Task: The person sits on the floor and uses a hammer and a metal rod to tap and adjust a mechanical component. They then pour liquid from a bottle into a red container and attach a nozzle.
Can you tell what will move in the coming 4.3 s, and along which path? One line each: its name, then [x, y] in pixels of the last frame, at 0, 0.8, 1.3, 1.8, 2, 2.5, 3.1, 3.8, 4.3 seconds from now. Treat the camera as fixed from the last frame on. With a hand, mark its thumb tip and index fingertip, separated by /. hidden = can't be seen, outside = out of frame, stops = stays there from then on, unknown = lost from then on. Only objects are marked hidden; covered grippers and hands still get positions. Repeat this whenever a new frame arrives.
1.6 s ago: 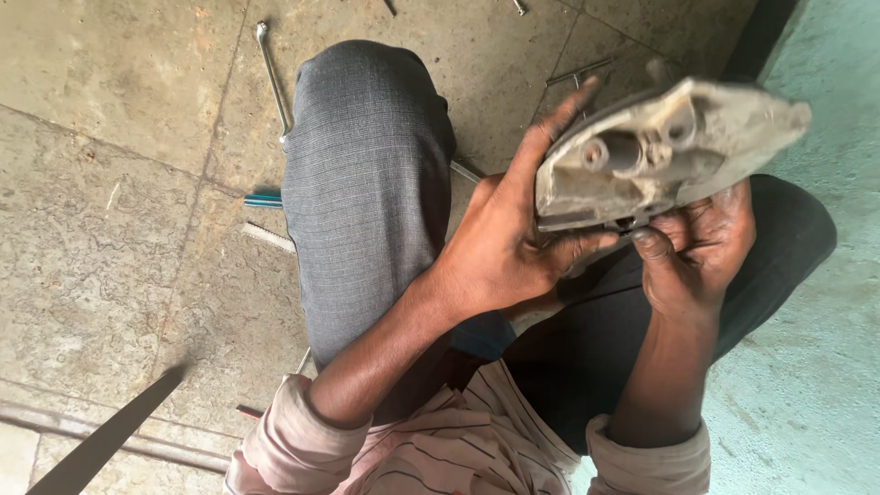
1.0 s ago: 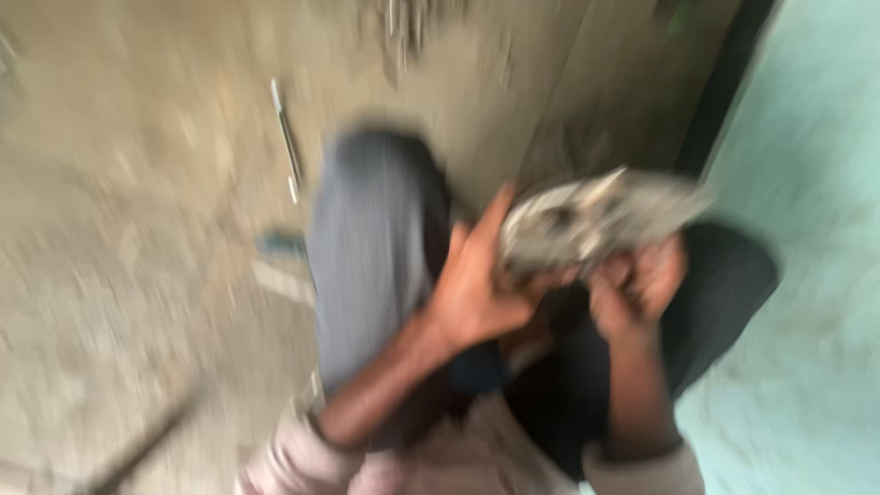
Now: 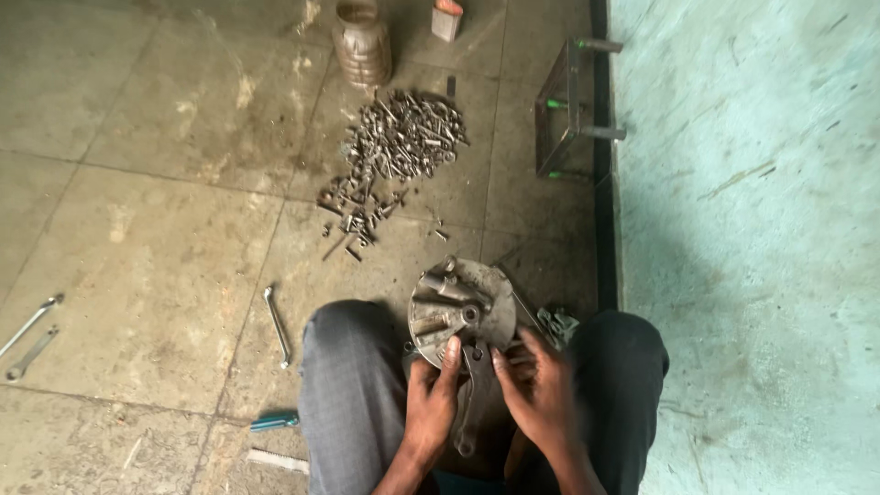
round metal brake plate with lever arm: [463, 313] [468, 323] [485, 332] [486, 343] [475, 341] [470, 337] [452, 338] [479, 358] [510, 394]
left hand: [452, 344]/[464, 344] [457, 348]/[455, 349] [467, 358]/[456, 328] [461, 363]/[460, 345] [445, 361]/[449, 347] [435, 364]/[438, 349] [418, 361]/[433, 352] [433, 359]/[446, 369] [482, 391]/[471, 358]
right hand: [499, 359]/[514, 330] [474, 379]/[483, 348] [478, 395]/[487, 361] [484, 393]/[490, 369] [480, 397]/[481, 372] [470, 394]/[475, 378] [450, 387]/[452, 361] [465, 404]/[486, 361] [503, 431]/[508, 377]

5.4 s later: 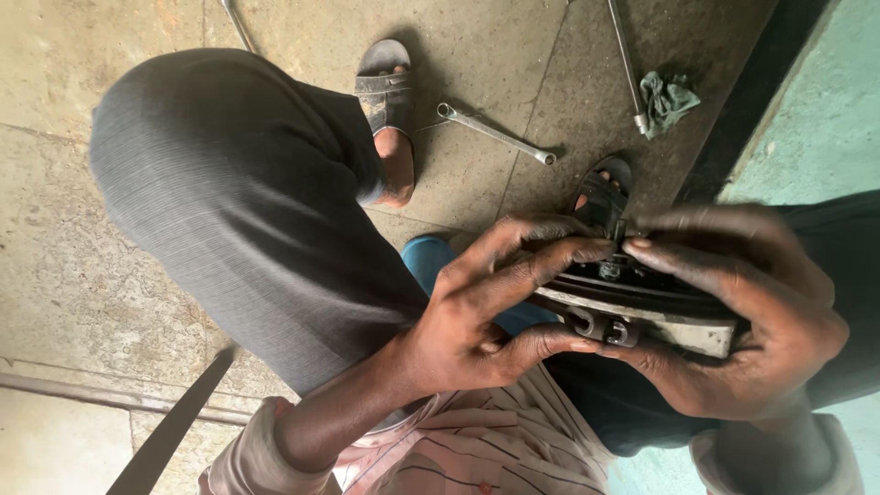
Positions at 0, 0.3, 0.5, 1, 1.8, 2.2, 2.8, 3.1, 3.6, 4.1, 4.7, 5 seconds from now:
round metal brake plate with lever arm: [641, 302] [638, 303] [644, 307] [616, 253] [644, 251] [644, 257] hidden hidden hidden hidden hidden hidden
left hand: [574, 351]/[575, 250] [569, 352]/[577, 253] [566, 360]/[582, 260] [591, 294]/[578, 184] [604, 303]/[611, 200] [614, 293]/[609, 216] unknown
right hand: [612, 330]/[656, 238] [605, 338]/[647, 244] [628, 346]/[654, 254] [614, 287]/[638, 192] [661, 255]/[651, 199] [651, 273]/[663, 195] unknown

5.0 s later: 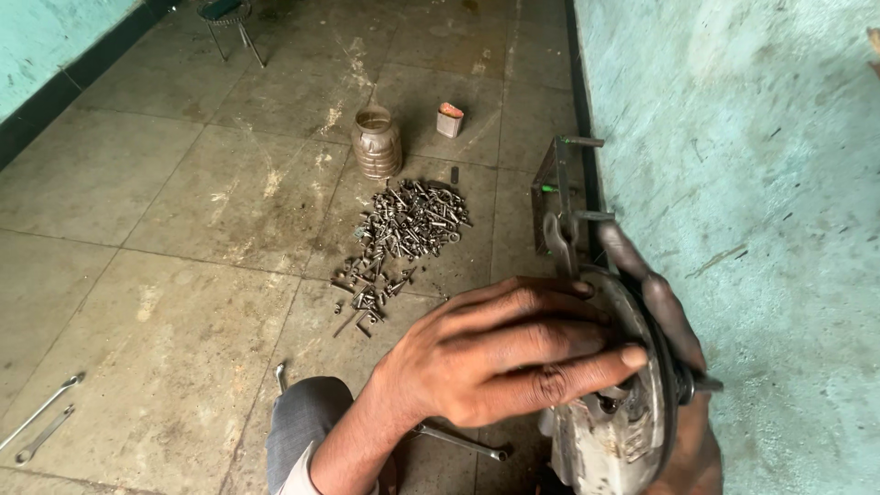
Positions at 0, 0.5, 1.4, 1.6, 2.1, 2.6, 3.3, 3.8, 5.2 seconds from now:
round metal brake plate with lever arm: [616, 388] [603, 409] [580, 409] [603, 412] [631, 397] [605, 377] [599, 357] [587, 382] [574, 399]
left hand: [587, 392]/[629, 361] [575, 377]/[608, 353] [566, 388]/[574, 352] [579, 396]/[582, 348] [611, 406]/[633, 360] [573, 404]/[592, 355] [589, 371]/[580, 296] [545, 354]/[581, 330] [543, 378]/[556, 352]
right hand: [670, 307]/[613, 258] [633, 319]/[608, 273] [629, 320]/[603, 312] [653, 468]/[653, 362] [616, 374]/[705, 320] [537, 427]/[671, 351] [583, 437]/[630, 277] [684, 396]/[619, 319] [673, 430]/[607, 350]

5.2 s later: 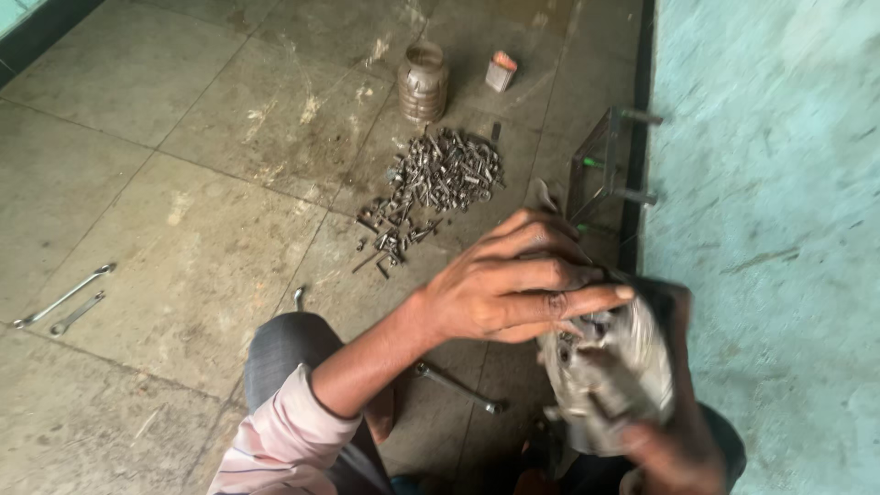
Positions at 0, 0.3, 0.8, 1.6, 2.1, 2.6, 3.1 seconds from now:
round metal brake plate with lever arm: [609, 360] [603, 343] [677, 351] [694, 375] [656, 304] [618, 306] [587, 286]
left hand: [581, 335]/[607, 310] [583, 322]/[618, 285] [610, 323]/[617, 269] [631, 392]/[657, 295] [619, 329]/[633, 248] [580, 349]/[604, 263] [558, 318]/[565, 250]
right hand: [706, 405]/[648, 321] [723, 407]/[665, 307] [739, 396]/[696, 281] [753, 457]/[728, 252] [625, 330]/[676, 285] [594, 319]/[637, 260] [568, 298]/[600, 242]

